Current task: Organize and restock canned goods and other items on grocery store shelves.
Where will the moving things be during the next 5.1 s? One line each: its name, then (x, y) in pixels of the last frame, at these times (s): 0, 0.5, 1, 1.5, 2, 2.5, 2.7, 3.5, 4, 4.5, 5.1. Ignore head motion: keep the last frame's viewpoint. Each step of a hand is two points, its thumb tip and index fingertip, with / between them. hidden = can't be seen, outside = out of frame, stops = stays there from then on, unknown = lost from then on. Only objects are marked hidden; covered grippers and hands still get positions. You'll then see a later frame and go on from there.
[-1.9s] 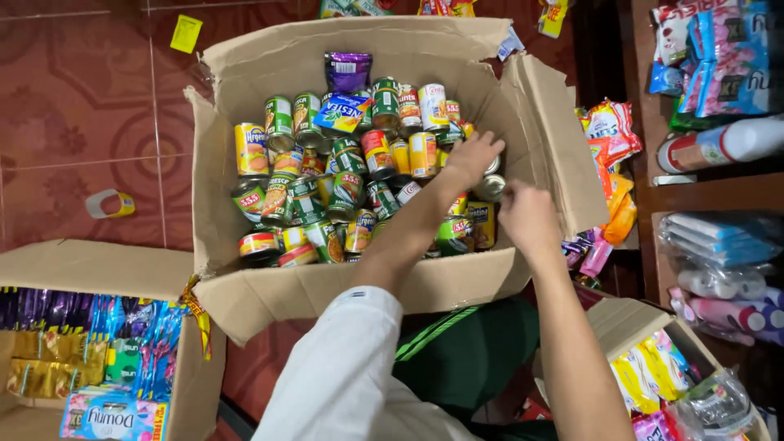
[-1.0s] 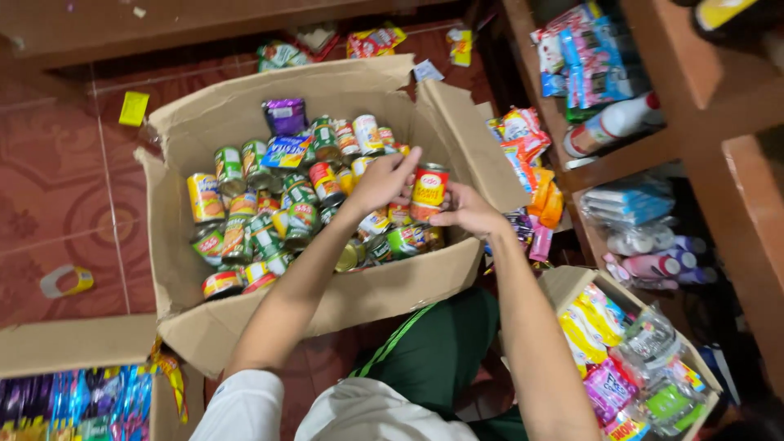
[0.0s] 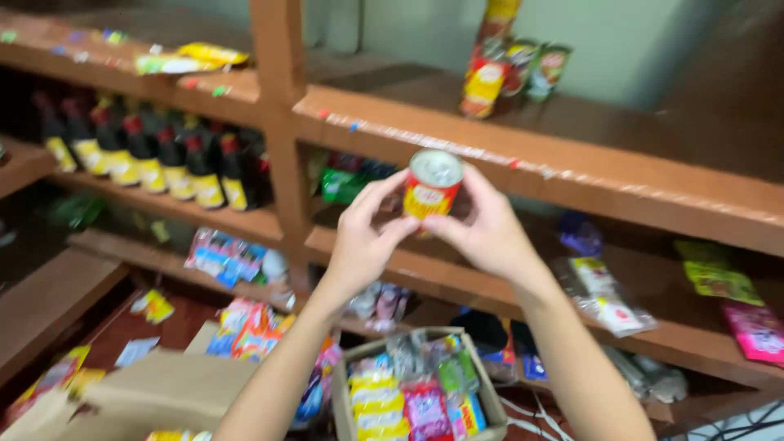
red and yellow CDO Karne Norte can: (431, 190) (526, 18) outside outside (502, 6) stops
left hand: (413, 221)/(405, 173) (482, 71)/(483, 39) (467, 101)/(478, 62) (473, 102)/(486, 75) (469, 103)/(481, 78) (436, 137)/(448, 106) (257, 297)/(259, 252) outside outside outside outside
right hand: (426, 220)/(432, 165) (519, 39)/(537, 7) (509, 11)/outside (503, 11)/outside (523, 5)/outside (409, 249)/(415, 234) (274, 352)/(273, 343) outside outside outside/(209, 440) outside

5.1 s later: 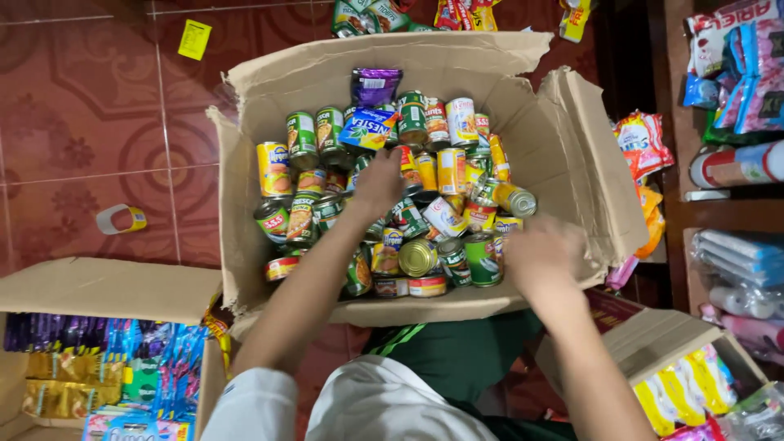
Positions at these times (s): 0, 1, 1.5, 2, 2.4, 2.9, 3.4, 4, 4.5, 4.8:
red and yellow CDO Karne Norte can: (408, 169) (430, 167) (534, 183) outside hidden hidden hidden hidden hidden hidden
left hand: (403, 182)/(401, 154) (418, 202)/(435, 132) (509, 233)/(542, 125) outside unknown
right hand: (519, 248)/(517, 232) (438, 191)/(433, 168) (520, 214)/(532, 165) outside unknown

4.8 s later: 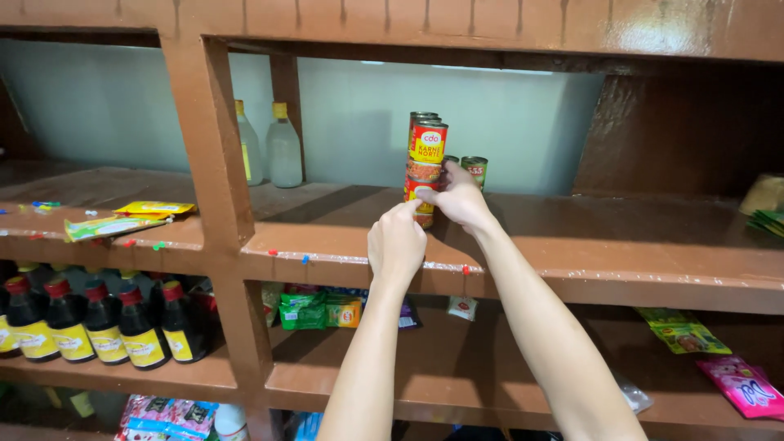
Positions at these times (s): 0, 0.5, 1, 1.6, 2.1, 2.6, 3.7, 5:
yellow Argentina can: hidden hidden hidden outside outside outside outside (516, 216)
left hand: (412, 220)/(419, 202) (410, 222)/(418, 208) (242, 363)/(250, 325) outside outside outside outside (518, 260)/(520, 246)

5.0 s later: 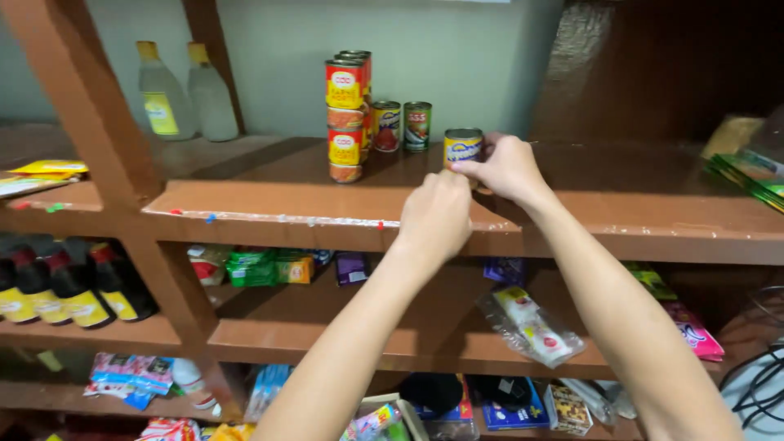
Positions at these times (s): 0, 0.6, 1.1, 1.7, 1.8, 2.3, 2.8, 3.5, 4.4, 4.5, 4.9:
yellow Argentina can: (463, 153) (459, 142) (449, 130) (440, 130) stops
left hand: (456, 210)/(460, 192) (465, 190)/(456, 158) (469, 183)/(462, 172) (466, 188)/(454, 172) (464, 190)/(450, 170) (474, 231)/(470, 219) outside outside outside outside outside
right hand: (452, 169)/(471, 157) (459, 153)/(468, 121) (449, 140)/(459, 124) (446, 147)/(466, 109) (443, 149)/(461, 115) (472, 230)/(454, 214) outside outside outside outside outside

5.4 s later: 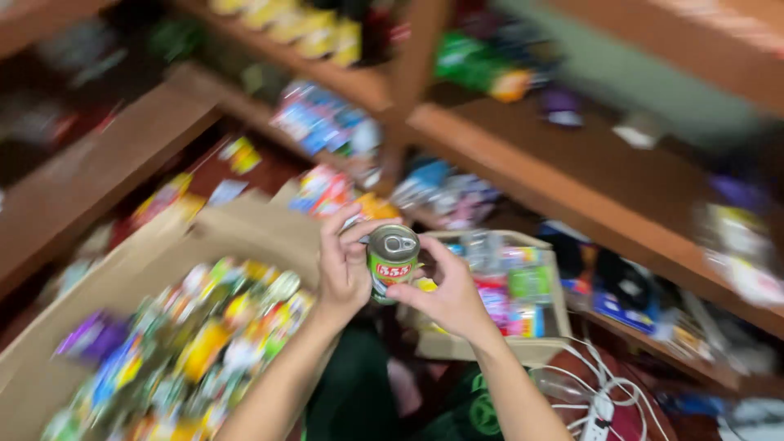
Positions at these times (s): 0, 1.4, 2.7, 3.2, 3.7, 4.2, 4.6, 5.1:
green 555 sardines can: (392, 261) outside outside outside outside hidden hidden hidden
left hand: (365, 246)/(363, 209) (768, 28)/outside (774, 8)/outside (774, 2)/outside outside (355, 208)/(369, 186) (148, 356)/(134, 333) (154, 405)/(145, 386)
right hand: (393, 289)/(402, 242) outside outside outside outside (369, 295)/(371, 264) (211, 343)/(198, 322) (243, 337)/(233, 333)

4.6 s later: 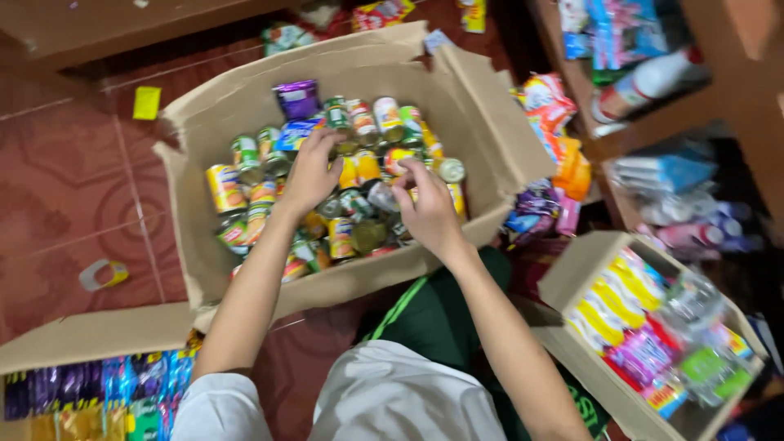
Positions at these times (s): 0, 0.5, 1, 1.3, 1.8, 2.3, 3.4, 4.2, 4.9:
green and white labelled can: hidden hidden hidden hidden (272, 216) (272, 216) hidden (305, 182) (545, 188)
green and white labelled can: hidden hidden (391, 234) (391, 234) (391, 234) (391, 234) hidden (383, 202) (616, 263)
can with ridged gold lid: (369, 236) (369, 236) (369, 236) (369, 236) (358, 237) hidden (339, 203) hidden hidden
left hand: (341, 161)/(344, 137) (305, 195)/(306, 177) (299, 192)/(301, 181) (278, 186)/(281, 167) (350, 251)/(358, 213) (350, 222)/(338, 199) (270, 220)/(298, 200) (294, 204)/(309, 168) (536, 163)/(578, 134)
right hand: (398, 188)/(401, 165) (394, 196)/(387, 187) (388, 206)/(385, 196) (388, 232)/(385, 220) (408, 240)/(398, 228) (412, 220)/(396, 210) (418, 244)/(395, 232) (389, 214)/(382, 180) (634, 269)/(642, 215)

